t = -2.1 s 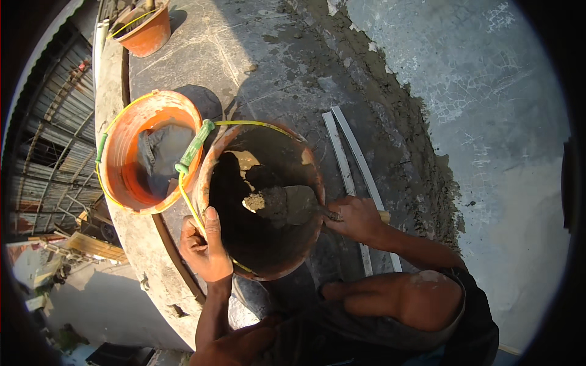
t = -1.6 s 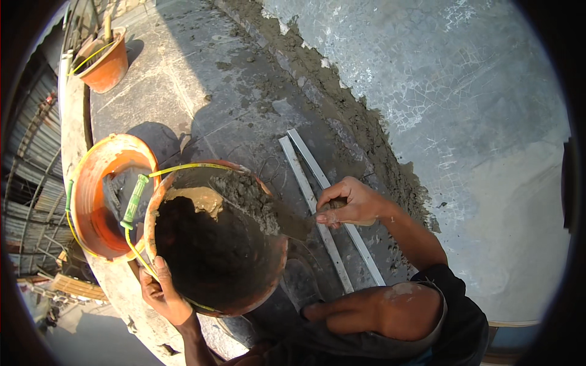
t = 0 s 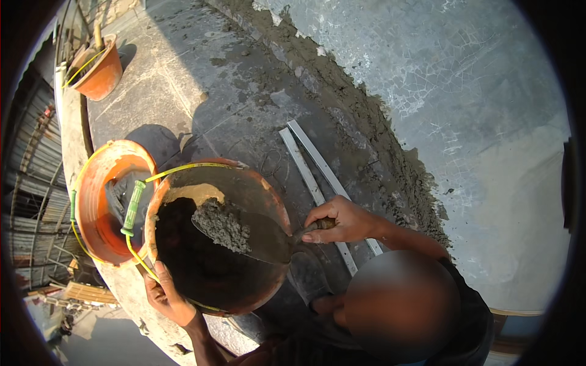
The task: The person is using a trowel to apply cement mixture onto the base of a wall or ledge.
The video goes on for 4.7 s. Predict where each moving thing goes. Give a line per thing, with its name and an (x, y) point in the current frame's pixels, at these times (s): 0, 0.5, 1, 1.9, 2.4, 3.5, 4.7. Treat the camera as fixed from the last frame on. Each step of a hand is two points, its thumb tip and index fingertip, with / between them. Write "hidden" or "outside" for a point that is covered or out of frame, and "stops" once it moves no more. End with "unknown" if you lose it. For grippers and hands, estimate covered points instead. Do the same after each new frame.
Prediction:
pointed steel trowel with wooden handle: (277, 242) (378, 139) (324, 107) (354, 140) (409, 125) (286, 237) (274, 211)
left hand: (156, 264)/(167, 273) (161, 259)/(171, 270) (158, 264)/(168, 274) (159, 263)/(168, 272) (161, 262)/(169, 273) (185, 259)/(192, 278) (196, 258)/(202, 276)
right hand: (306, 238)/(307, 233) (383, 143)/(386, 153) (328, 115)/(333, 120) (364, 156)/(372, 154) (415, 133)/(416, 143) (306, 246)/(309, 235) (303, 222)/(303, 218)

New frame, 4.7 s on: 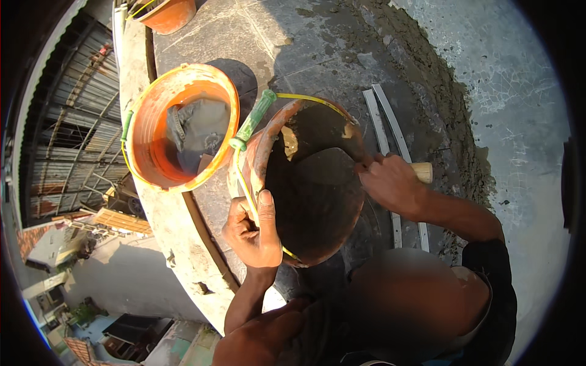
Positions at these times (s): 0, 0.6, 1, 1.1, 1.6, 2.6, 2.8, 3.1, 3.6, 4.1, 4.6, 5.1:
pointed steel trowel with wooden handle: (346, 167) (352, 189) (380, 87) (429, 56) (412, 53) (426, 70) (460, 90) (364, 167) (332, 207) (335, 207) (344, 184) (350, 181)
dirty orange bucket of mortar with yellow-green handle: (304, 181) (302, 176) (293, 177) (292, 175) (295, 177) (295, 175) (287, 177) (292, 176) (297, 184) (301, 187) (297, 182) (295, 181)
left hand: (264, 194)/(264, 215) (247, 194)/(251, 215) (225, 198)/(231, 213) (224, 198)/(230, 211) (226, 198)/(231, 214) (224, 194)/(229, 214) (224, 198)/(231, 211) (247, 185)/(250, 207) (266, 201)/(267, 219) (273, 203)/(272, 225) (257, 199)/(257, 220) (225, 207)/(233, 215)
right hand: (371, 185)/(373, 181) (373, 199)/(378, 188) (405, 88)/(408, 100) (433, 66)/(437, 77) (414, 55)/(419, 64) (438, 79)/(441, 93) (471, 96)/(470, 108) (394, 174)/(398, 163) (353, 212)/(354, 200) (360, 220)/(365, 209) (364, 201)/(370, 190) (378, 181)/(379, 177)

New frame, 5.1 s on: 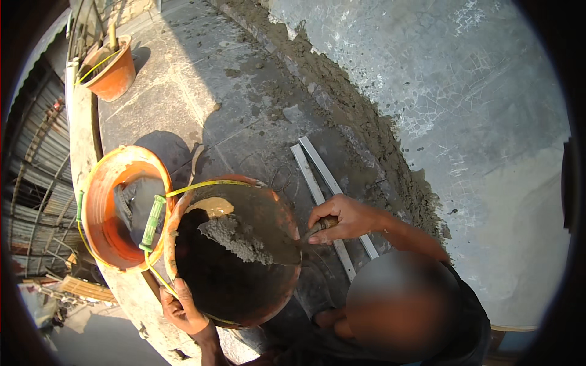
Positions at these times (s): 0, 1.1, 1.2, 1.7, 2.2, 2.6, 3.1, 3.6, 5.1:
pointed steel trowel with wooden handle: (286, 241) (335, 110) (338, 110) (310, 171) (345, 165) (284, 236) (287, 249) (279, 249) (289, 249)
left hand: (176, 282)/(186, 288) (169, 281)/(178, 283) (171, 278)/(180, 287) (175, 278)/(182, 293) (174, 268)/(183, 281) (201, 273)/(207, 288) (196, 277)/(203, 292) (179, 280)/(189, 295) (201, 277)/(207, 291)
right hand: (312, 236)/(314, 231) (338, 116)/(344, 115) (344, 117)/(350, 117) (332, 171)/(340, 173) (368, 179)/(374, 177) (302, 241)/(302, 235) (309, 260)/(314, 248) (306, 253)/(316, 245) (309, 255)/(315, 245)

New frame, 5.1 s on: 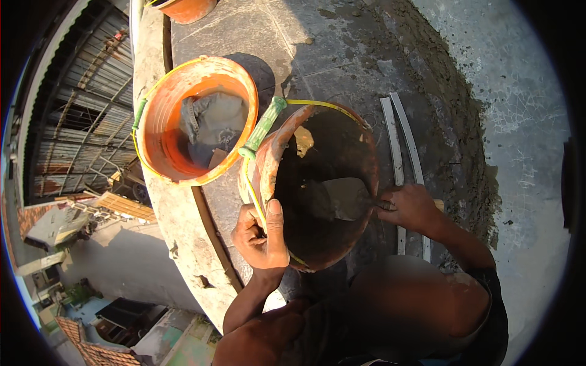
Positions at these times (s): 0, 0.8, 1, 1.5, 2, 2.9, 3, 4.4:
pointed steel trowel with wooden handle: (361, 199) (380, 124) (433, 57) (414, 55) (436, 65) (430, 70) (425, 70) (395, 85)
left hand: (275, 203)/(275, 219) (233, 203)/(242, 213) (236, 201)/(244, 213) (233, 199)/(241, 206) (232, 201)/(240, 204) (233, 208)/(242, 213) (233, 206)/(242, 211) (230, 201)/(241, 203)
right hand: (379, 212)/(387, 204) (402, 122)/(401, 135) (435, 66)/(437, 76) (415, 63)/(417, 72) (445, 74)/(445, 84) (441, 77)/(439, 85) (434, 77)/(433, 85) (419, 89)/(418, 100)

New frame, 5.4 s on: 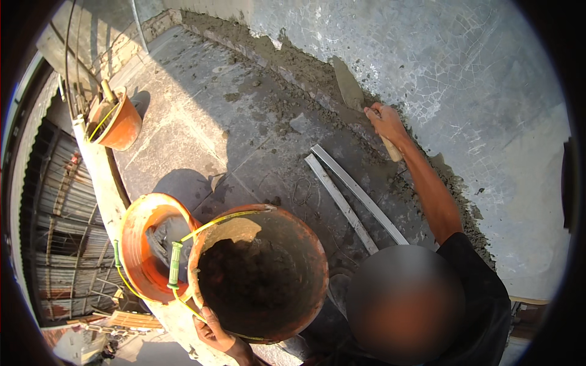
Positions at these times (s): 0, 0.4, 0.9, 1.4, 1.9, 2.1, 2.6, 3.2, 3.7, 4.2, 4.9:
pointed steel trowel with wooden handle: (357, 102) (327, 104) (337, 129) (347, 119) (376, 128) (349, 194) (397, 155) (342, 100) (328, 155) (289, 253) (307, 274)
left hand: (203, 312)/(210, 305) (201, 314)/(209, 308) (203, 313)/(209, 305) (202, 313)/(210, 305) (204, 309)/(210, 307) (200, 313)/(210, 306) (202, 310)/(207, 308) (202, 311)/(208, 308) (206, 311)/(216, 316) (222, 300)/(233, 312) (246, 305)/(254, 316)
right hand: (363, 109)/(367, 113) (332, 109)/(340, 114) (347, 133)/(355, 131) (353, 122)/(360, 129) (384, 140)/(393, 141) (373, 196)/(381, 195) (404, 159)/(406, 168) (353, 102)/(357, 109) (354, 171)/(358, 164) (304, 260)/(305, 253) (318, 281)/(325, 272)

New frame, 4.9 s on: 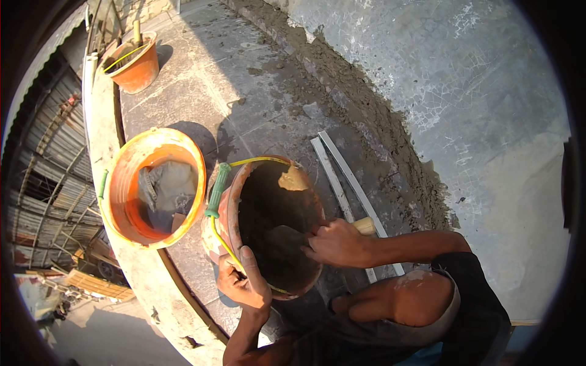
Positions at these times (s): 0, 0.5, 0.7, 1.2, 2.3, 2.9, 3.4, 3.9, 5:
pointed steel trowel with wooden handle: (300, 242) (307, 213) (295, 246) (312, 237) (294, 95) (313, 207) (296, 229) (303, 230) (327, 182)
dirty orange bucket of mortar with yellow-green handle: (267, 227) (262, 229) (264, 229) (257, 232) (260, 232) (264, 219) (263, 229) (263, 232) (258, 221)
left hand: (248, 249)/(250, 267) (239, 251)/(241, 267) (236, 253)/(240, 268) (226, 256)/(231, 268) (204, 267)/(210, 271) (219, 244)/(225, 260) (232, 246)/(236, 263) (212, 259)/(219, 271) (214, 252)/(219, 257)
right hand: (310, 250)/(318, 242) (321, 230)/(323, 222) (309, 251)/(320, 243) (328, 247)/(337, 242) (315, 88)/(319, 98) (341, 211)/(343, 198) (310, 236)/(311, 225) (325, 237)/(328, 229) (361, 182)/(362, 173)

